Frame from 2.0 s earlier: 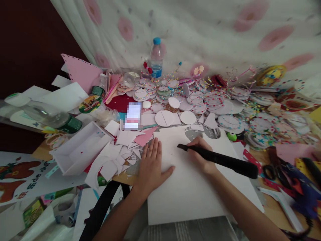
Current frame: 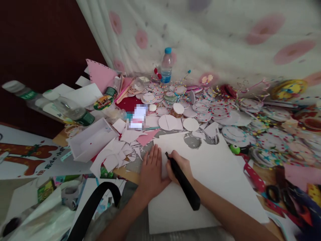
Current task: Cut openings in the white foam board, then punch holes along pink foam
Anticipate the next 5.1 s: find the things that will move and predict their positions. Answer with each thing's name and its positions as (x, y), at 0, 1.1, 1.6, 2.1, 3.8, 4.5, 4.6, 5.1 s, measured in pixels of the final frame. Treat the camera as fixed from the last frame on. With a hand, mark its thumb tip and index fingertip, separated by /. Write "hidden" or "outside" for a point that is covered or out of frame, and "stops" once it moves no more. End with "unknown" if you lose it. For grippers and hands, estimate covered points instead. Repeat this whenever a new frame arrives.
white foam board: (203, 182) (201, 182) (191, 184) (193, 183) (200, 186) stops
black utility knife: (184, 181) (187, 176) (186, 173) (191, 168) (206, 167) (192, 183) (190, 184) (182, 187)
left hand: (171, 175)/(161, 149) (172, 175)/(160, 150) (168, 172)/(158, 150) (167, 170)/(159, 149) (163, 169)/(164, 154) (163, 173)/(162, 155) stops
right hand: (169, 162)/(170, 162) (169, 160)/(170, 158) (168, 159)/(168, 157) (172, 155)/(173, 155) (185, 152)/(186, 151) (172, 161)/(174, 160) (171, 161)/(173, 161) (167, 162)/(170, 161)

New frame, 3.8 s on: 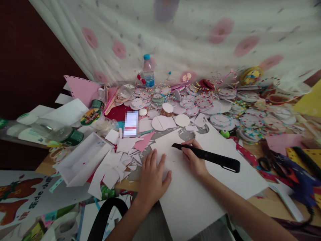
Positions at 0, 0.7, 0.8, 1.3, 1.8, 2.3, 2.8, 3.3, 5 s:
black utility knife: (207, 156) (198, 176) (196, 177) (189, 182) (189, 181) (187, 185) (186, 190) (185, 202) (228, 164)
left hand: (167, 171)/(165, 155) (168, 174)/(163, 157) (168, 174)/(163, 156) (167, 175)/(163, 157) stops
right hand: (184, 147)/(185, 147) (174, 159)/(176, 158) (173, 160)/(175, 159) (169, 161)/(172, 160) (169, 161)/(172, 160) (168, 164)/(171, 163) (169, 167)/(170, 165) (170, 175)/(170, 172) (200, 158)/(199, 151)

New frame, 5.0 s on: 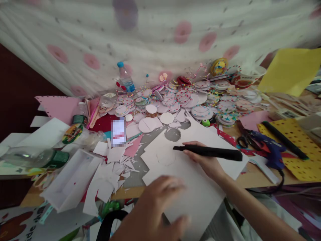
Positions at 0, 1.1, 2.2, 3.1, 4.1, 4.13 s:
black utility knife: (209, 152) (175, 131) (173, 130) (175, 129) (178, 128) (178, 128)
right hand: (185, 152)/(184, 145) (161, 139)/(163, 140) (162, 139)/(163, 140) (162, 138)/(164, 140) (165, 137)/(169, 138) (165, 137)/(169, 138)

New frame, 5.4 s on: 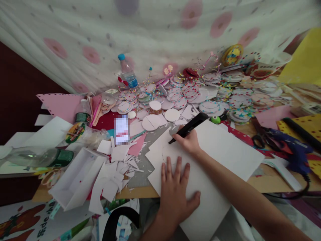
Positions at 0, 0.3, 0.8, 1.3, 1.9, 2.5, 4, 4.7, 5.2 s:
black utility knife: (189, 128) (190, 131) (196, 138) (197, 139) (197, 139) (201, 139) (212, 166) (213, 185) (243, 186)
left hand: (199, 193)/(190, 164) (196, 187)/(189, 163) (187, 177)/(184, 159) (187, 175)/(184, 158) (186, 174)/(183, 157) (186, 174)/(183, 157) (190, 173)/(175, 148) (189, 172)/(175, 148) (187, 172)/(176, 149)
right hand: (173, 134)/(180, 137) (172, 138)/(182, 139) (176, 143)/(173, 140) (177, 143)/(174, 139) (176, 142)/(178, 143) (179, 141)/(181, 143) (186, 153)/(184, 153) (189, 160)/(187, 160) (212, 158)/(207, 160)

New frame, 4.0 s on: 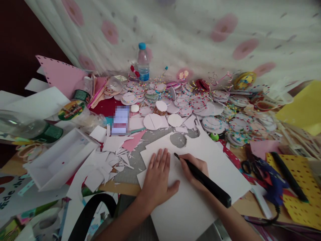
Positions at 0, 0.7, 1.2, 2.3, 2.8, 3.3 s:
black utility knife: (204, 179) (201, 198) (228, 205) (215, 204) stops
left hand: (180, 181)/(171, 154) (179, 180)/(171, 154) (177, 179)/(172, 155) (132, 114)/(116, 106) (132, 117)/(124, 113) (130, 113)/(122, 106)
right hand: (181, 161)/(179, 160) (183, 169)/(181, 168) (206, 173)/(199, 172) (197, 174)/(189, 173) stops

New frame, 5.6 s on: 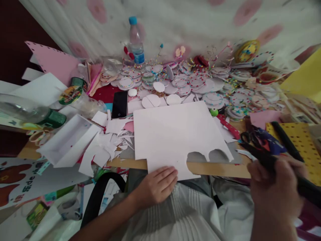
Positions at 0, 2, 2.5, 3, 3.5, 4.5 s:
white foam board: (178, 136) (174, 135) (173, 135) (170, 132) (167, 129) (166, 127)
black utility knife: (283, 173) (267, 173) (241, 157) (227, 141) (218, 133) (211, 157)
left hand: (172, 184)/(179, 179) (180, 207)/(187, 211) (173, 171)/(185, 158) (178, 175)/(188, 162) (178, 171)/(188, 155) (178, 169)/(186, 160)
right hand: (269, 162)/(279, 168) (237, 154)/(237, 152) (217, 148)/(212, 148) (206, 135)/(203, 136) (197, 129)/(194, 130) (189, 155)/(188, 148)

